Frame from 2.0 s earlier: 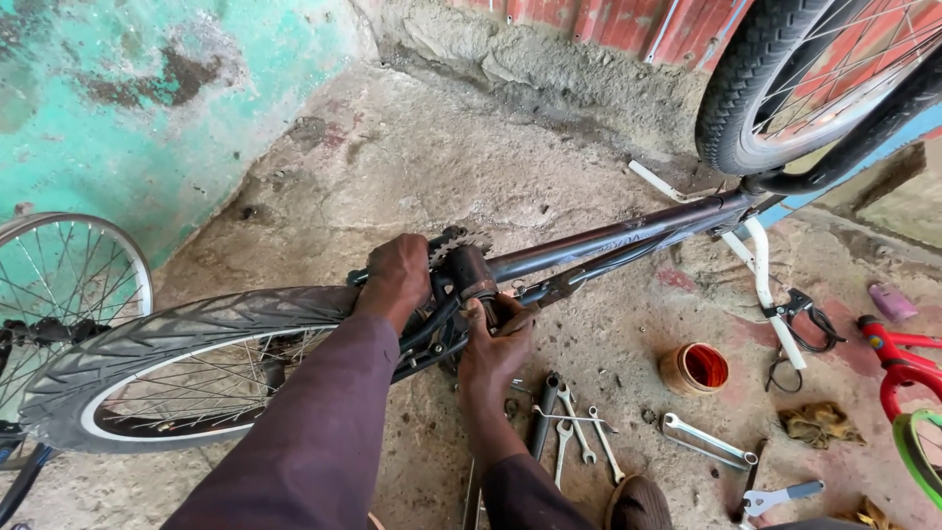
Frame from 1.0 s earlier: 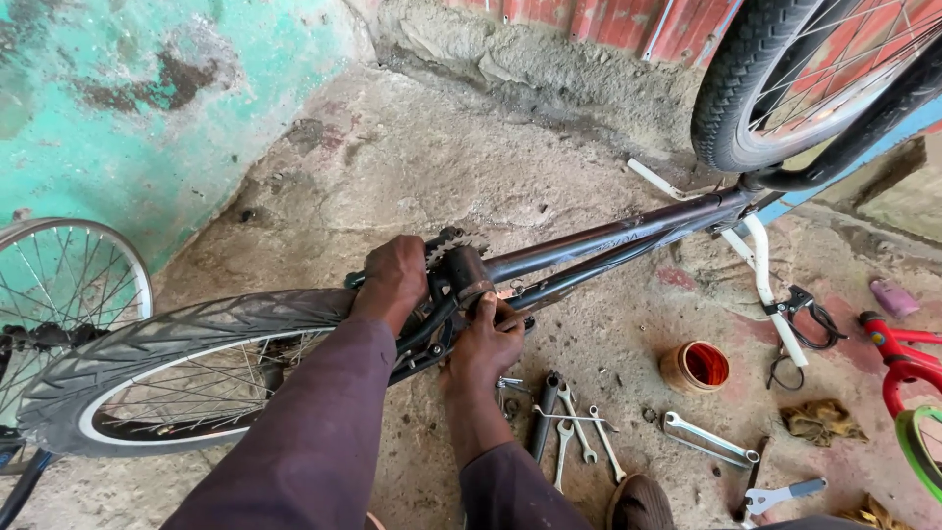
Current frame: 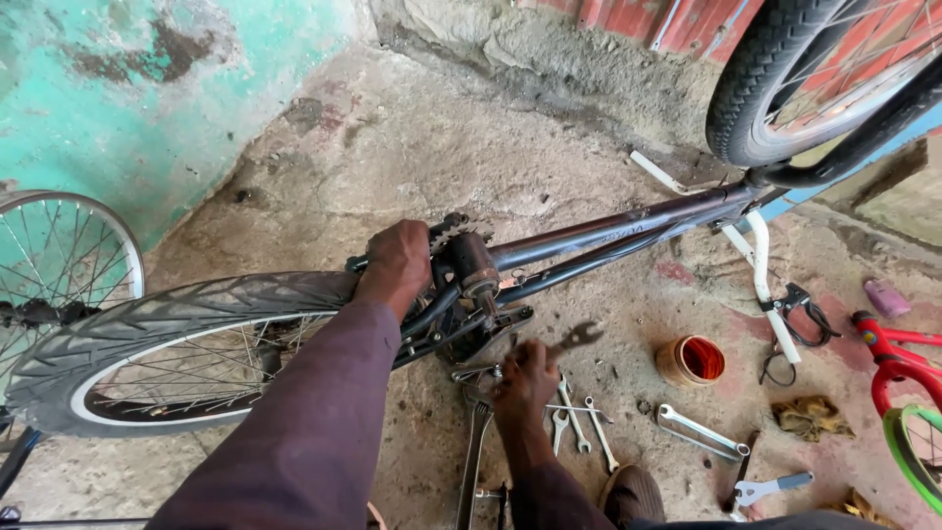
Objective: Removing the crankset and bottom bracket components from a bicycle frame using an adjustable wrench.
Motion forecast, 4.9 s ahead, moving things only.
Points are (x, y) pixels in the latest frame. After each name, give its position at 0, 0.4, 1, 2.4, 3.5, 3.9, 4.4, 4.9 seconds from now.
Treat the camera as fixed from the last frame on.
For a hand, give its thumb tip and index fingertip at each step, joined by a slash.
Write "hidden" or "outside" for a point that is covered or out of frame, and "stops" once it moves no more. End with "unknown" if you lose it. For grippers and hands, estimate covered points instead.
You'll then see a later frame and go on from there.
flat dark steel spanner: (548, 353) (537, 379) hidden hidden (677, 360) stops
small greasy brown rag: (811, 418) (811, 418) (811, 418) (811, 418) (811, 418) (811, 418) (909, 376) (928, 477)
large crumpled yellow rag: (862, 509) (862, 509) (862, 509) (862, 509) (728, 476) (784, 527) outside outside
left hand: (411, 254)/(412, 258) (417, 244)/(414, 241) (402, 238)/(409, 254) (407, 258)/(409, 245) (728, 447)/(731, 435) (693, 469)/(688, 453) (644, 465)/(644, 455) (629, 473)/(626, 462)
right hand: (529, 338)/(532, 352) (514, 392)/(520, 402) (470, 295)/(497, 288) (510, 262)/(504, 263) (760, 438)/(757, 439) (762, 520)/(772, 529) (769, 420)/(770, 414) outside/(790, 510)

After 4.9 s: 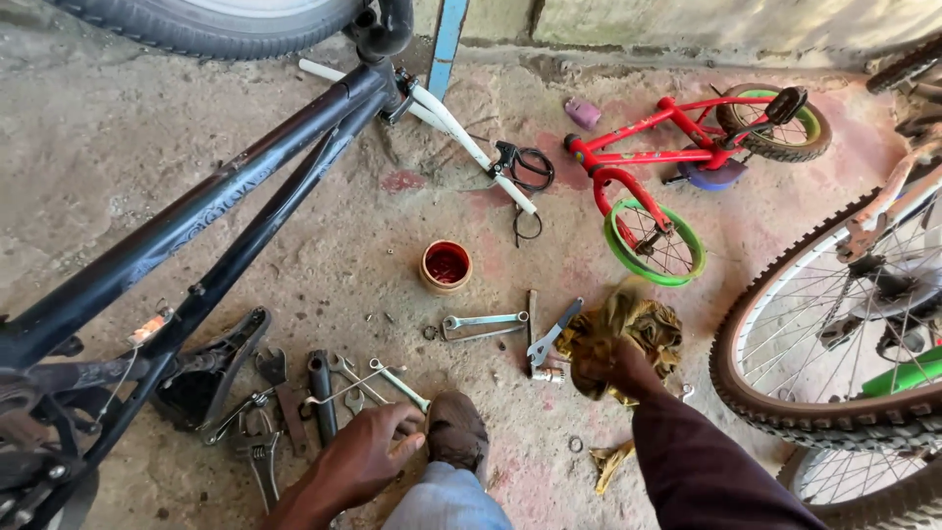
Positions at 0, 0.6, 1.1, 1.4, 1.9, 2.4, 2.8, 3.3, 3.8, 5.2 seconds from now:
small greasy brown rag: (606, 336) hidden hidden hidden outside outside hidden hidden hidden outside
left hand: (416, 445)/(416, 430) (270, 404)/(286, 325) outside/(28, 515) outside outside outside outside outside outside (45, 317)/(29, 298)
right hand: (589, 373)/(591, 351) (467, 387)/(486, 412) (196, 478)/(229, 453) outside outside outside outside outside (132, 505)/(135, 523) (101, 396)/(124, 374)

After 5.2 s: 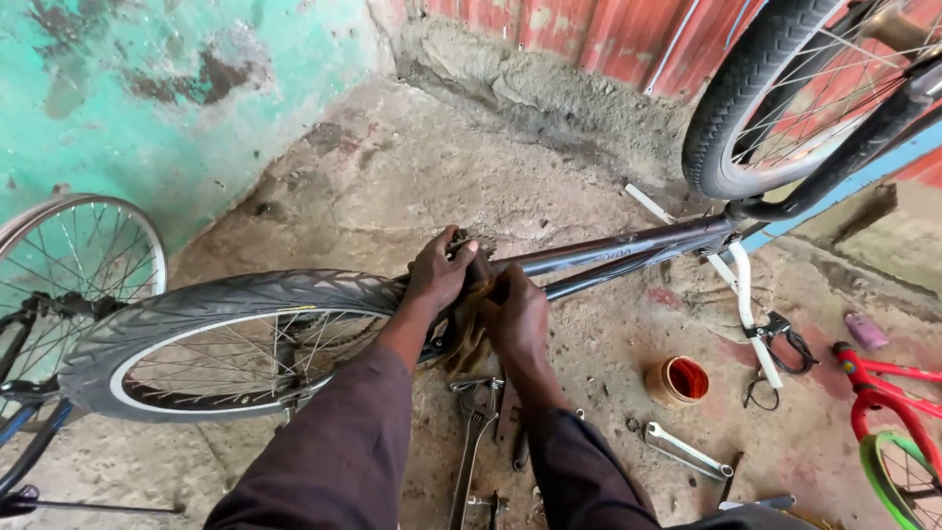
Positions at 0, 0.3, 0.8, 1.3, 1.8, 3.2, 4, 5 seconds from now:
small greasy brown rag: (473, 321) (482, 308) (483, 323) (478, 324) (512, 317) (517, 318) (543, 274) (653, 246)
right hand: (477, 298)/(493, 294) (483, 304)/(488, 288) (491, 303)/(497, 288) (483, 317)/(493, 315) (539, 310)/(539, 312) (574, 309)/(554, 313) (594, 236)/(553, 243) (584, 225)/(589, 221)

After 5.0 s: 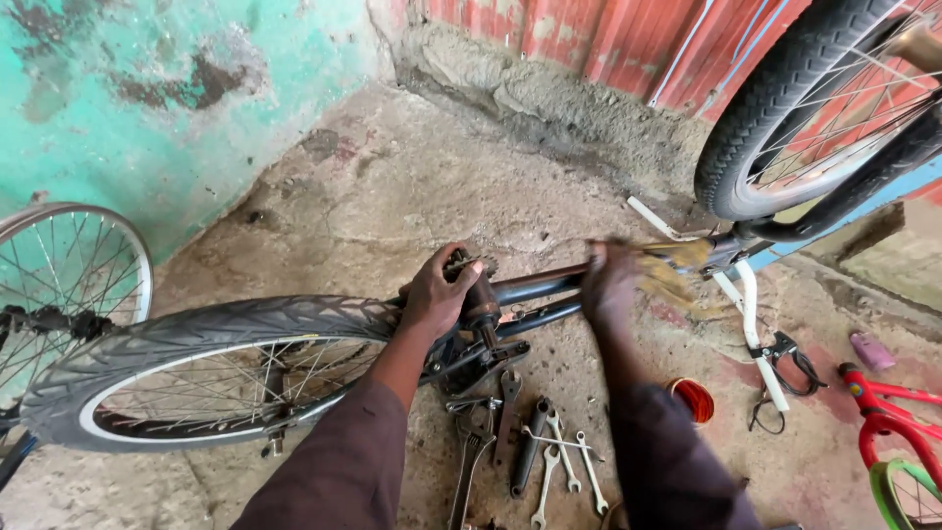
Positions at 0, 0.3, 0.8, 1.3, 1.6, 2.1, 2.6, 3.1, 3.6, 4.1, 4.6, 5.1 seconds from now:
flat dark steel spanner: (505, 414) (505, 414) (510, 408) (502, 411) (534, 409) (462, 372) (474, 371) (523, 384) (523, 362) (614, 360) (590, 333) (577, 315)
small greasy brown rag: (662, 268) (595, 278) (547, 287) stops
right hand: (592, 245)/(596, 241) (516, 290)/(515, 266) (497, 442)/(504, 438) (507, 437)/(522, 442) (521, 419)/(523, 422) (452, 384)/(435, 377) (468, 382)/(442, 374) (516, 369)/(507, 361) (514, 374)/(511, 373) (606, 324)/(570, 329) (619, 331)/(587, 331) (606, 321)/(561, 309)

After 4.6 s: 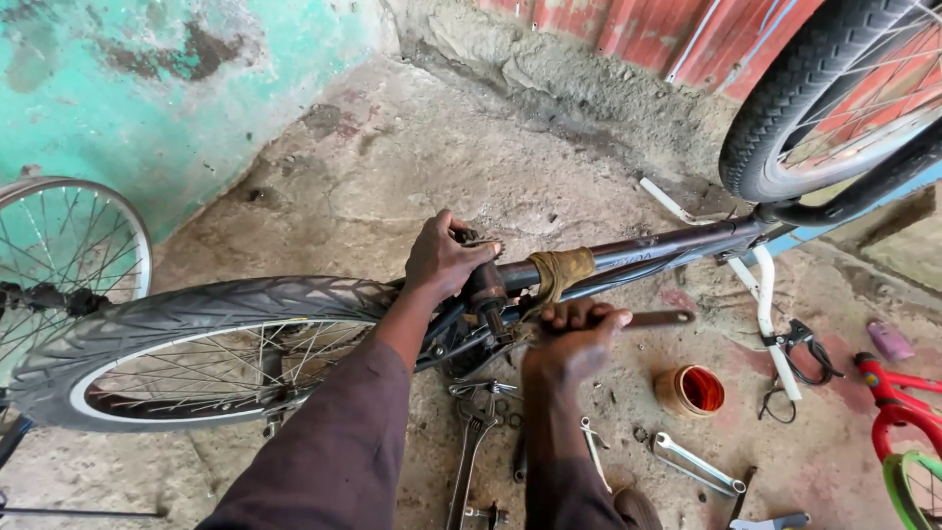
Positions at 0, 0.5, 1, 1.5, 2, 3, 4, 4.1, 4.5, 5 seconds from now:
flat dark steel spanner: (603, 319) (590, 298) (593, 309) (592, 315) (588, 319) (550, 308) (493, 369) (514, 367) (525, 316) (545, 301)
right hand: (636, 318)/(602, 318) (623, 308)/(575, 295) (629, 292)/(580, 317) (623, 294)/(582, 312) (613, 317)/(566, 304) (525, 295)/(524, 300) (465, 343)/(470, 339) (495, 340)/(496, 334) (491, 305)/(509, 293) (495, 300)/(513, 294)

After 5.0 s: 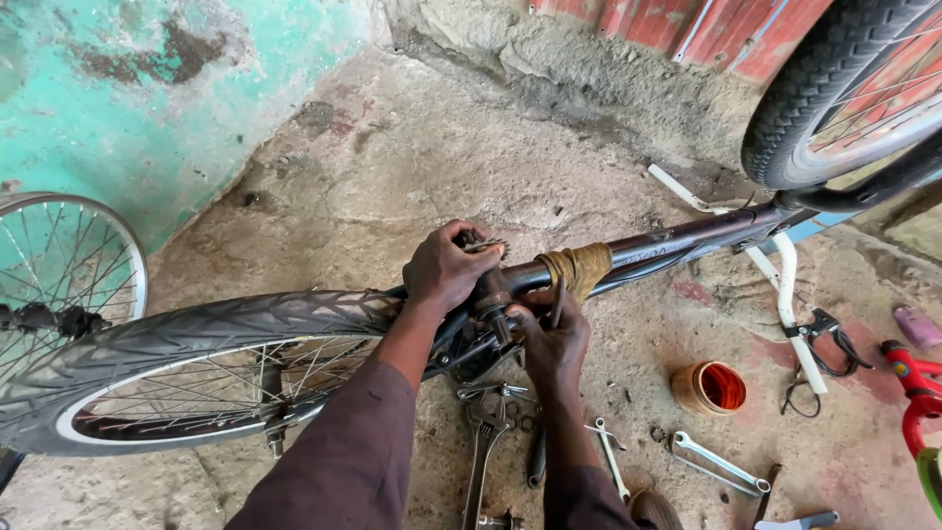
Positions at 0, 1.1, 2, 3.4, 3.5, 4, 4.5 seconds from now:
flat dark steel spanner: (555, 308) (557, 313) (553, 306) (534, 321) (454, 377) (536, 296) (516, 357)
right hand: (501, 308)/(520, 300) (504, 311)/(519, 300) (513, 304)/(519, 305) (518, 309)/(509, 330) (478, 317)/(471, 345) (490, 321)/(509, 298) (536, 342)/(517, 354)

